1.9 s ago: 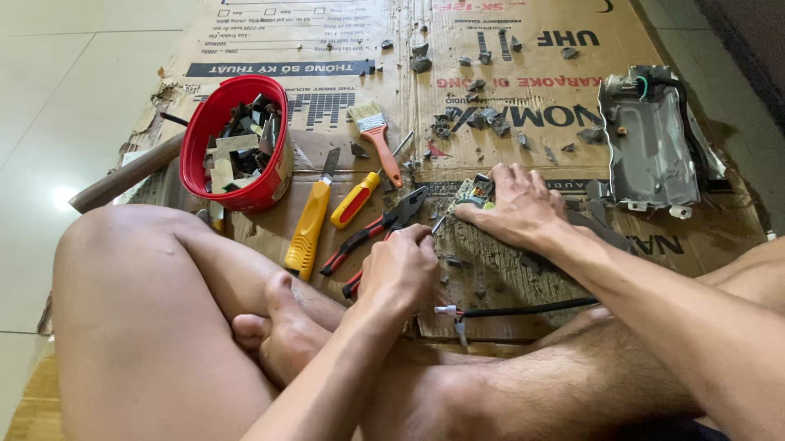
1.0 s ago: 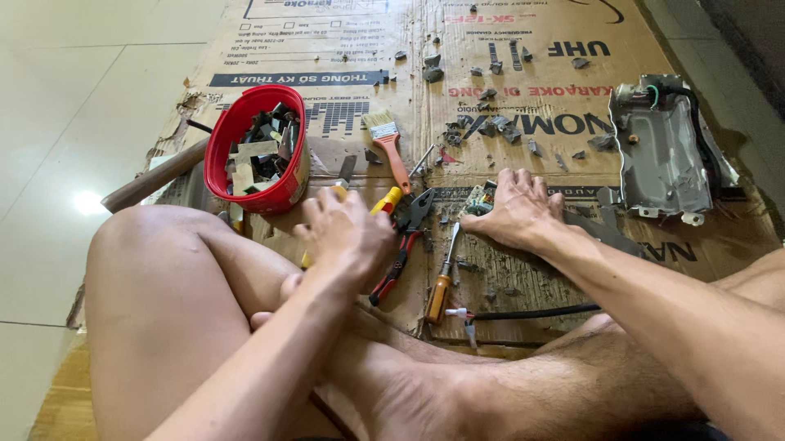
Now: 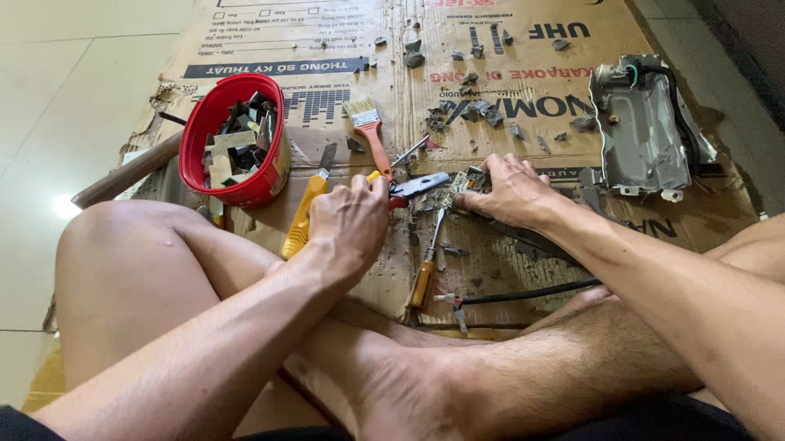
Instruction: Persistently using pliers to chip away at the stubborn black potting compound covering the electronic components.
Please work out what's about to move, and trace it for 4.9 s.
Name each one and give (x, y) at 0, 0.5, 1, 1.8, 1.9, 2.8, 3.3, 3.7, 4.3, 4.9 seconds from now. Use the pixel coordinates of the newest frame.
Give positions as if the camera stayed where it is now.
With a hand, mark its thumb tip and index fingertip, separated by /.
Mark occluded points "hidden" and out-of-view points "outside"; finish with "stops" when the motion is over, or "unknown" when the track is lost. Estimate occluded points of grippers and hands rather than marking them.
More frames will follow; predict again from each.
red and black pliers: (392, 196) (391, 205) (395, 198) (429, 220) (421, 230) (422, 239) (444, 258) (409, 209) (394, 232) (404, 210)
circuit board in gray housing with cable: (503, 208) (503, 210) (511, 216) (507, 214) (505, 214) (519, 211) (532, 213) (534, 211) (527, 217) (528, 211)
left hand: (378, 211)/(371, 196) (375, 202)/(380, 190) (374, 200)/(380, 178) (435, 244)/(409, 257) (442, 241)/(421, 258) (449, 244)/(440, 253) (471, 256)/(468, 263) (420, 233)/(397, 207) (360, 169)/(371, 181) (427, 245)/(393, 219)
right hand: (459, 195)/(481, 173) (454, 213)/(485, 172) (471, 218)/(484, 174) (465, 215)/(482, 175) (465, 214)/(481, 173) (481, 182)/(471, 178) (493, 182)/(491, 183) (463, 214)/(455, 227) (470, 187)/(470, 186) (462, 210)/(462, 195)

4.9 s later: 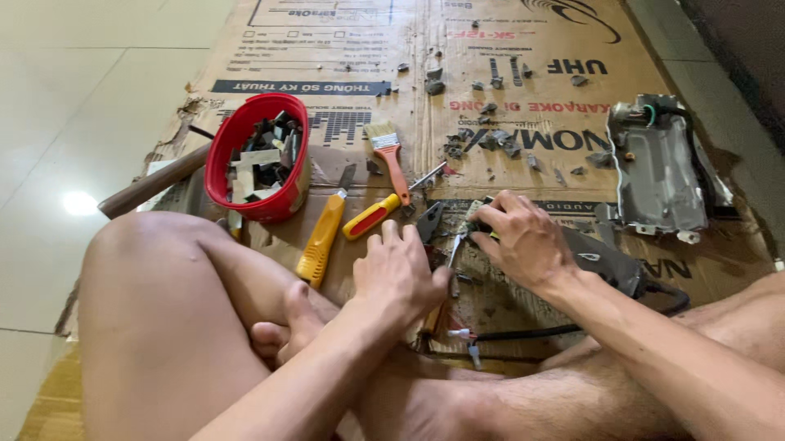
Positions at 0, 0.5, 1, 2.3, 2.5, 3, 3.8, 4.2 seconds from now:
red and black pliers: (424, 238) (424, 241) (414, 233) (439, 248) (464, 264) (455, 292) (467, 280) (439, 215)
left hand: (445, 274)/(411, 244) (428, 275)/(404, 244) (396, 246)/(391, 236) (415, 252)/(403, 237) (439, 286)/(436, 294) (470, 267)/(459, 276) (478, 258)/(477, 284) (441, 237)/(412, 207)
right hand: (479, 239)/(481, 225) (471, 244)/(481, 224) (500, 270)/(511, 209) (494, 276)/(511, 214) (496, 275)/(510, 214) (494, 269)/(514, 212) (493, 225)/(498, 223) (486, 238)/(485, 241)

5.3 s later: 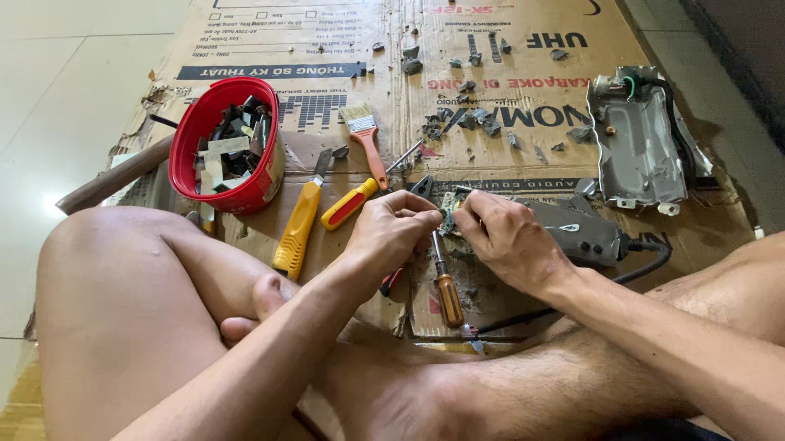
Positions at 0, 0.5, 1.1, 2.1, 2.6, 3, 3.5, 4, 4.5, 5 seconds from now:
red and black pliers: (411, 220) (411, 220) (411, 220) (406, 225) (378, 216) stops
flathead screwdriver with amber handle: (443, 277) (443, 277) (443, 277) (443, 277) (436, 271) (435, 227) (440, 221) (443, 211) (440, 216) (434, 220)
circuit board in gray housing with cable: (532, 229) (532, 226) (530, 226) (512, 221) (510, 217) (509, 216) (510, 215) (512, 213) (512, 218) (510, 219)
left hand: (438, 220)/(437, 215) (434, 223)/(437, 227) (403, 208)/(409, 209) (409, 268)/(391, 227) (445, 307)/(423, 282) (437, 264)/(428, 244) (433, 259)/(440, 226) (444, 252)/(442, 220) (432, 262)/(445, 229) (435, 249)/(442, 233)
right hand: (458, 205)/(468, 223) (443, 228)/(447, 233) (482, 224)/(463, 202) (474, 236)/(500, 191) (472, 233)/(507, 177) (473, 230)/(503, 184) (471, 228)/(503, 181) (476, 227)/(503, 182) (474, 234)/(501, 186) (475, 237)/(501, 188)

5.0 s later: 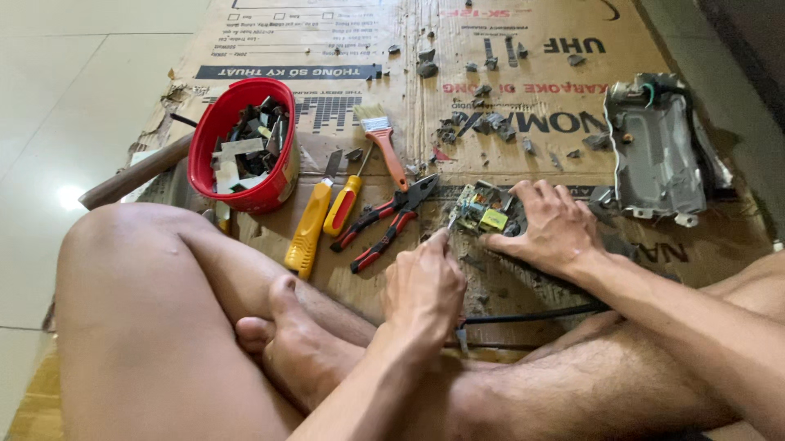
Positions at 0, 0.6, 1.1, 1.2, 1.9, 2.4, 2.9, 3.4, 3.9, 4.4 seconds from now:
left hand: (447, 254)/(453, 238) (438, 272)/(446, 240) (436, 262)/(446, 229) (438, 259)/(449, 226) (441, 269)/(445, 238) (439, 258)/(451, 230) (442, 258)/(456, 237) (443, 271)/(454, 241) (447, 263)/(457, 253) (458, 245)/(462, 234)

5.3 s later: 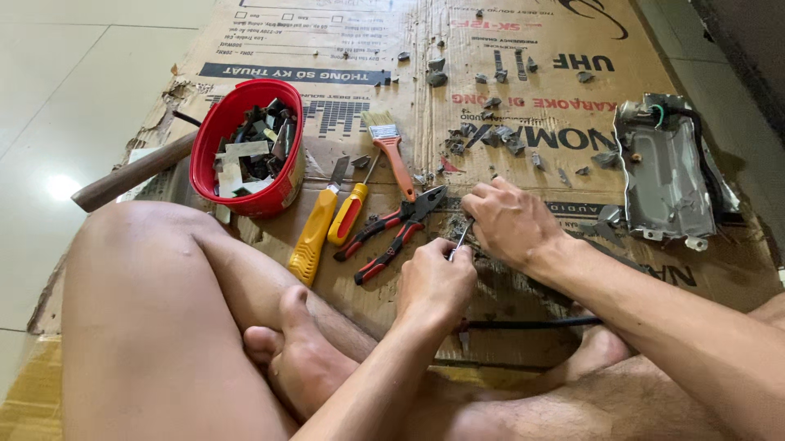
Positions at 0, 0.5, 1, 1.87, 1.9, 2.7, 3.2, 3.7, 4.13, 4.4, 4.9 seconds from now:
flathead screwdriver with amber handle: (456, 246) (452, 239) (465, 246) (455, 265) (458, 262) (453, 243) hidden hidden hidden hidden hidden
left hand: (463, 250)/(463, 254) (446, 255)/(450, 245) (460, 273)/(467, 258) (450, 265)/(456, 271) (449, 262)/(453, 272) (447, 244)/(455, 248) (463, 250)/(457, 260) (468, 225)/(445, 209) (461, 239)/(456, 249) (467, 245)/(456, 252) (506, 213)/(491, 219)
right hand: (477, 222)/(474, 216) (496, 164)/(512, 166) (484, 256)/(516, 214) (480, 281)/(502, 226) (480, 283)/(500, 227) (487, 281)/(498, 226) (477, 281)/(497, 224) (471, 280)/(499, 233) (477, 283)/(498, 234) (471, 282)/(498, 231) (474, 278)/(505, 231)

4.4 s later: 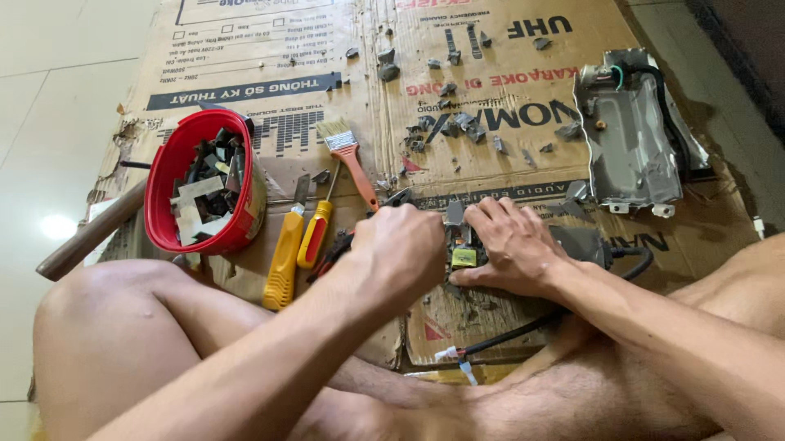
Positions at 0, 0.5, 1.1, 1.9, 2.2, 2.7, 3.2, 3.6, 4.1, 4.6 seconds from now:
flathead screwdriver with amber handle: hidden hidden hidden (430, 268) (423, 274) (411, 264) (396, 293) (396, 293) (396, 293) hidden
circuit board in gray housing with cable: (508, 249) (509, 246) (510, 250) (508, 253) (508, 262) (504, 268) (514, 276) stops
yellow utility knife: (285, 250) (285, 250) (285, 250) (285, 250) (285, 250) (285, 250) (285, 250) (296, 217) (392, 213) (434, 250)
small gray metal plate: hidden hidden hidden hidden hidden hidden (457, 238) (438, 247) (450, 239) (447, 230)
left hand: (436, 252)/(427, 260) (471, 212)/(460, 218) (428, 259)/(424, 262) (424, 306)/(425, 269) (421, 292)/(422, 271) (403, 278)/(407, 270) (380, 258)/(358, 238) (311, 244)/(285, 222) (390, 250)/(388, 213) (442, 253)/(438, 225)
right hand: (450, 282)/(470, 226) (451, 279)/(477, 226) (457, 282)/(472, 228) (445, 249)/(470, 230) (439, 252)/(455, 221) (433, 250)/(439, 245) (452, 247)/(449, 232) (434, 243)/(439, 266) (453, 253)/(447, 235) (454, 242)/(453, 232)

